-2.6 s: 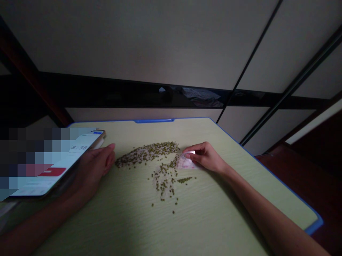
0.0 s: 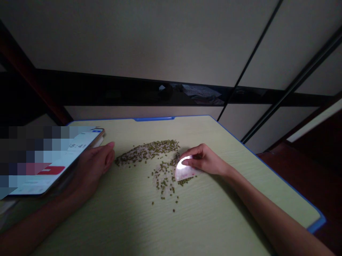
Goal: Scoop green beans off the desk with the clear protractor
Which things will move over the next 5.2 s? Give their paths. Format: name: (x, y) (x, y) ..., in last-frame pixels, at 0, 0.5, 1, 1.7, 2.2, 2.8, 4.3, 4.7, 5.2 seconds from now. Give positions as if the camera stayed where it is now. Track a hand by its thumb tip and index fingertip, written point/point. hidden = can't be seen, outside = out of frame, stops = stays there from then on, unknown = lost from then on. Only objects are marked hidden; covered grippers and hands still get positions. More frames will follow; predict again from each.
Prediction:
clear plastic protractor: (184, 169) (182, 164) (185, 169) (183, 170) (183, 165) (184, 171) (179, 180) (177, 189) (179, 181)
small batch of green beans: (184, 181) (184, 181) (185, 181) (185, 182) (185, 182) (185, 182) (185, 188) (183, 197) (187, 205)
right hand: (183, 164)/(178, 164) (179, 160)/(174, 160) (183, 164)/(179, 164) (179, 165)/(175, 164) (181, 161)/(176, 161) (180, 165)/(175, 164) (174, 174)/(169, 174) (171, 184)/(165, 183) (179, 174)/(174, 171)

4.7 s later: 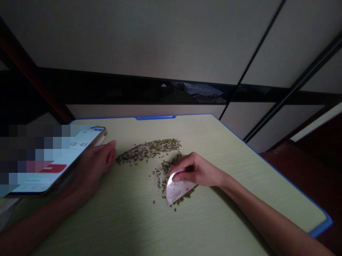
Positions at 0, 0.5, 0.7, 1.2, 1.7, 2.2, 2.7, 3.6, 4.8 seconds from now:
clear plastic protractor: (178, 188) (180, 180) (202, 163) (211, 192) (185, 223) (150, 245) (145, 232) outside outside
small batch of green beans: (184, 196) (188, 205) (188, 205) (187, 205) (172, 225) outside outside outside outside
right hand: (172, 183)/(166, 182) (180, 173)/(175, 170) (200, 156)/(199, 154) (208, 176)/(214, 184) (187, 199)/(193, 209) (157, 217)/(163, 229) (153, 219)/(156, 224) outside outside/(139, 253)

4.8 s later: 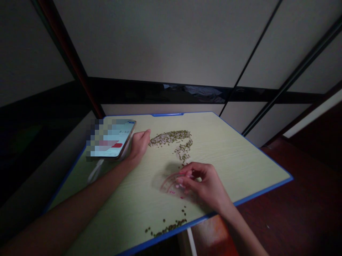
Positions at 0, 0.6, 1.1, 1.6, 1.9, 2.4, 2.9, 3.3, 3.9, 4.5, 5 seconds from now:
clear plastic protractor: (175, 186) (186, 189) (172, 196) (155, 194) (150, 217) (150, 226) (150, 227) (137, 215) (185, 186) (201, 156) (203, 130)
small batch of green beans: (169, 228) (169, 228) (170, 225) (163, 227) (162, 229) (160, 241) hidden hidden hidden hidden hidden
right hand: (176, 180)/(178, 181) (189, 175)/(195, 183) (176, 180)/(181, 189) (157, 187)/(159, 189) (149, 205)/(149, 204) (149, 215)/(149, 213) (149, 217)/(150, 217) (143, 204)/(144, 208) (187, 172)/(190, 179) (198, 148)/(200, 149) (205, 128)/(204, 125)

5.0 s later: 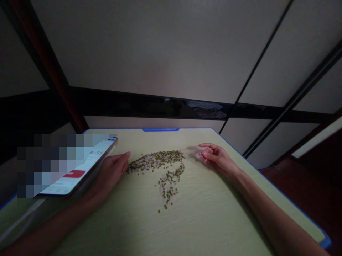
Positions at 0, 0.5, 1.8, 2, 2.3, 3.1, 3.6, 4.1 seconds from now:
clear plastic protractor: (200, 154) (195, 153) (192, 158) (193, 158) (193, 160) (191, 162) (190, 164) (188, 164)
right hand: (202, 153)/(201, 147) (198, 153)/(196, 147) (196, 157)/(191, 154) (196, 158)/(192, 155) (196, 160)/(193, 157) (195, 163)/(191, 158) (193, 165)/(189, 161) (192, 165)/(187, 161)

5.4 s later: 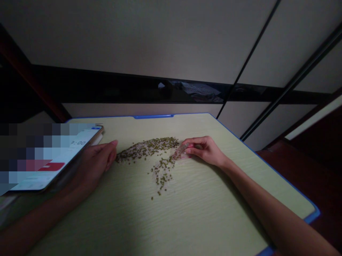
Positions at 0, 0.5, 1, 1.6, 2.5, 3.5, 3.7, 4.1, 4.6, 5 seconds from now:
clear plastic protractor: (182, 151) (184, 155) (183, 155) (180, 153) (183, 159) (181, 155) (181, 155) (181, 159) (179, 155) (179, 156)
right hand: (185, 151)/(180, 148) (187, 154)/(182, 152) (186, 154)/(181, 152) (185, 153)/(179, 150) (186, 157)/(181, 154) (185, 154)/(180, 150) (185, 155)/(180, 150) (185, 157)/(179, 155) (185, 155)/(179, 150) (184, 156)/(178, 153)

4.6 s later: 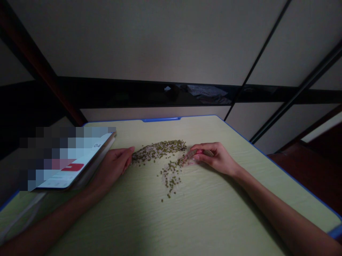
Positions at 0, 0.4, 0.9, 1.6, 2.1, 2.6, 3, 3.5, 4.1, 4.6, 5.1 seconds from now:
right hand: (194, 157)/(188, 153) (192, 159)/(186, 155) (193, 161)/(187, 158) (193, 162)/(187, 159) (193, 159)/(187, 155) (193, 157)/(186, 154) (190, 157)/(183, 152) (194, 158)/(187, 154) (193, 158)/(186, 154) (189, 159)/(182, 154) (188, 161)/(183, 158)

